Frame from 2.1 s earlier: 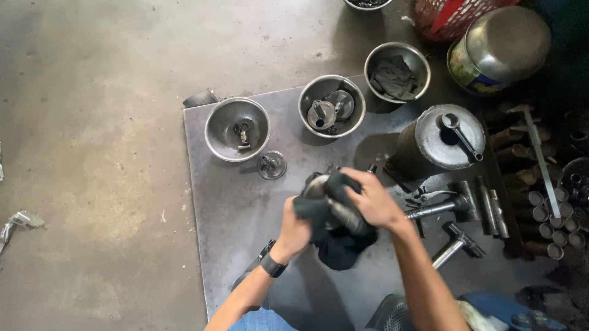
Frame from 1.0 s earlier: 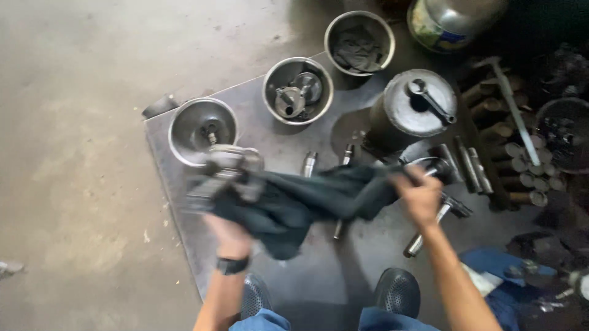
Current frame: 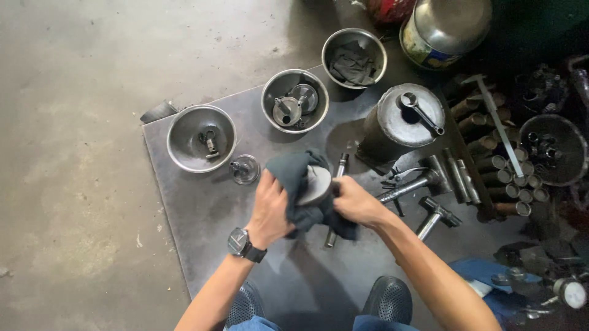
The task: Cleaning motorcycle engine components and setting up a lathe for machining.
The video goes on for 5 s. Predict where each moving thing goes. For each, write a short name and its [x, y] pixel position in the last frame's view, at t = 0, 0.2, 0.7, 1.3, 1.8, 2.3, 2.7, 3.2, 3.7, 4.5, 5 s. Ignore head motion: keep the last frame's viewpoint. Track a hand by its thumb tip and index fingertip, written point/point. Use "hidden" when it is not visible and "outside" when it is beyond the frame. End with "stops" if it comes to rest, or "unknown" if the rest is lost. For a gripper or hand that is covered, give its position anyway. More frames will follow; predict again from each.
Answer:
dark green rag: [302, 195] [309, 211] [317, 178] [310, 212] [313, 203] [304, 204] [321, 209] [309, 206] [317, 180] [306, 200] [323, 201]
steel crankshaft half with short shaft: [315, 184] [321, 175] [318, 174] [326, 196] [323, 202] [293, 177] [285, 194] [300, 183] [286, 183] [306, 193] [293, 183]
left hand: [307, 201]/[302, 173] [311, 192]/[312, 171] [329, 201]/[309, 159] [323, 210]/[317, 167] [311, 228]/[323, 186] [295, 185]/[297, 165] [287, 213]/[282, 170] [281, 181]/[294, 172] [274, 192]/[257, 179] [287, 183]/[297, 178] [284, 193]/[280, 181]
right hand: [329, 199]/[321, 197] [320, 193]/[317, 188] [327, 187]/[326, 177] [324, 213]/[321, 207] [324, 210]/[320, 204] [314, 207]/[325, 194] [348, 200]/[339, 193] [328, 195]/[333, 196] [345, 194]/[339, 176] [308, 178]/[300, 175] [343, 196]/[337, 182]

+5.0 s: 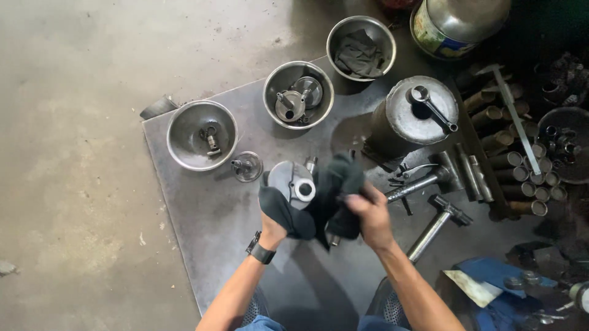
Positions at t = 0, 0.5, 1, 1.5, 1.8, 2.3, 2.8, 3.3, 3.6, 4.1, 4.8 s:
dark green rag: [322, 204] [306, 213] [305, 213] [297, 194] [294, 193] [293, 203] [319, 216] [317, 243] [316, 203] [323, 202] [332, 198]
steel crankshaft half with short shaft: [292, 184] [282, 189] [289, 175] [284, 179] [280, 177] [303, 199] [325, 199] [299, 211] [293, 180] [348, 153] [195, 156]
left hand: [282, 195]/[279, 182] [254, 196]/[265, 182] [261, 194]/[273, 182] [267, 191]/[277, 183] [277, 188]/[283, 187] [281, 188]/[282, 187] [329, 221]/[323, 192] [290, 176]/[301, 183] [258, 167]/[277, 163] [310, 171]/[325, 162] [299, 214]/[303, 206]
right hand: [342, 201]/[336, 187] [326, 196]/[325, 186] [315, 208]/[313, 192] [304, 219]/[309, 187] [296, 241]/[296, 194] [322, 223]/[311, 204] [343, 210]/[326, 206] [335, 210]/[330, 202] [334, 190]/[347, 171] [357, 177]/[349, 159] [202, 158]/[204, 158]

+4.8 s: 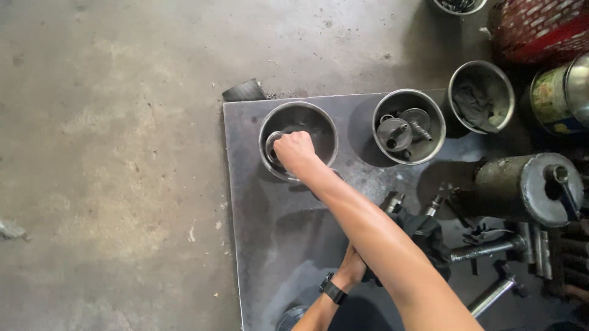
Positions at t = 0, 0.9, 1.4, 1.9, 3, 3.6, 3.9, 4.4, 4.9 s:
dark green rag: [419, 239] [367, 241] [384, 223] [390, 236] [423, 245] [396, 234] [433, 240] [457, 246] [453, 244]
steel crankshaft half with short shaft: [281, 150] [304, 141] stops
steel crankshaft half with long shaft: hidden [329, 178] [322, 174] [309, 187] [331, 183] [335, 201] [318, 188] [330, 198] [366, 213]
left hand: [375, 244]/[378, 235] [305, 219]/[332, 211] [319, 195]/[329, 190] [337, 192]/[348, 192] [360, 197]/[374, 194] [359, 213]/[372, 213] [344, 200]/[355, 199] [355, 209]/[367, 205] [391, 221]/[398, 216]
right hand: [285, 153]/[286, 154] [336, 183]/[342, 179] [446, 194]/[443, 194] [523, 177]/[514, 179] [498, 240]/[506, 234] [405, 221]/[409, 226] [530, 264]/[522, 255] [518, 262]/[501, 240] [463, 250]/[456, 230]

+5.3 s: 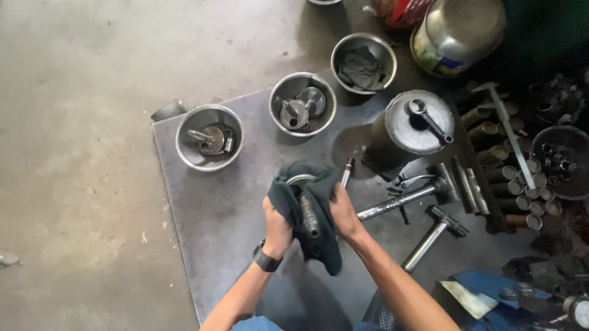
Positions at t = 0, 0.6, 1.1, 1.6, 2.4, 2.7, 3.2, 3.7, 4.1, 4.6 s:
dark green rag: [313, 210] [308, 212] [304, 200] [308, 199] [309, 207] [312, 226] [310, 212] [308, 201] [327, 204] [315, 209]
steel crankshaft half with long shaft: [305, 198] [297, 201] [314, 212] [309, 206] [313, 209] [309, 197] [316, 215] [312, 201] [297, 186] [319, 183]
left hand: [289, 192]/[295, 193] [279, 197]/[281, 201] [293, 201]/[297, 205] [295, 202]/[300, 201] [295, 208]/[299, 198] [288, 205]/[290, 194] [299, 207]/[301, 203] [296, 204]/[302, 200] [284, 199]/[281, 192] [317, 200]/[316, 189]
right hand: [312, 194]/[307, 183] [308, 203]/[311, 199] [312, 189]/[310, 190] [303, 196]/[299, 187] [305, 194]/[300, 186] [327, 204]/[323, 195] [306, 192]/[300, 183] [305, 190]/[300, 182] [362, 194]/[345, 194] [323, 202]/[316, 196]

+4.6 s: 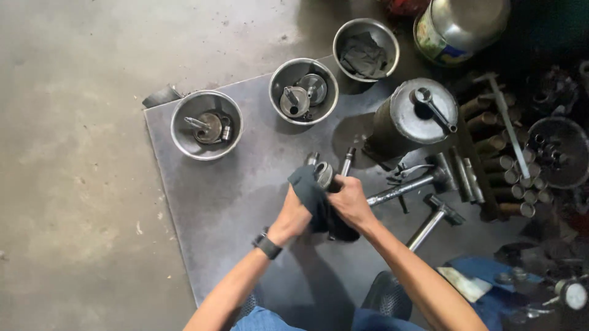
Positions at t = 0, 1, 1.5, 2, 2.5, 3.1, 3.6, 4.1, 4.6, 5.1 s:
dark green rag: [318, 202] [320, 217] [329, 217] [324, 206] [305, 200] [309, 196] [340, 197] [304, 192] [300, 202] [307, 204]
steel crankshaft half with long shaft: [324, 177] [342, 216] [333, 208] [277, 186] [292, 188] [318, 185] [301, 181] [300, 194] [303, 190] [311, 193]
left hand: [322, 193]/[321, 182] [325, 215]/[327, 187] [319, 233]/[335, 200] [276, 196]/[269, 160] [273, 177]/[282, 175] [310, 200]/[310, 170] [279, 175]/[294, 170] [294, 194]/[298, 189] [297, 188]/[301, 189] [302, 189]/[306, 189]
right hand: [326, 196]/[319, 189] [337, 217]/[333, 210] [334, 215]/[323, 208] [363, 202]/[355, 206] [344, 201]/[342, 191] [324, 209]/[310, 192] [378, 189]/[369, 185] [317, 181]/[309, 183] [320, 188]/[308, 181] [330, 185]/[309, 185]

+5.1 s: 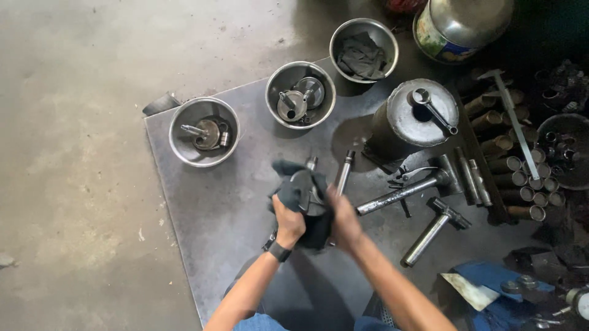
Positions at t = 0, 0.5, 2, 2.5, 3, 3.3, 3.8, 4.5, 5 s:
dark green rag: [306, 204] [312, 169] [308, 199] [324, 196] [317, 184] [314, 181] [302, 206] [296, 190] [305, 186]
steel crankshaft half with long shaft: [309, 193] [295, 189] [315, 205] [298, 186] [346, 186] [395, 167] [237, 150] [182, 142] [189, 140]
left hand: [300, 189]/[304, 189] [274, 196]/[280, 192] [307, 176]/[313, 186] [290, 198]/[284, 187] [313, 181]/[312, 187] [302, 185]/[301, 171] [231, 148]/[229, 139] [175, 133]/[171, 139] [200, 151]/[181, 143]
right hand: [327, 185]/[307, 185] [322, 193]/[321, 192] [336, 218]/[328, 206] [362, 187]/[353, 178] [333, 215]/[342, 157] [397, 162]/[393, 159] [279, 163]/[280, 144] [273, 197]/[278, 181] [325, 186]/[324, 172]

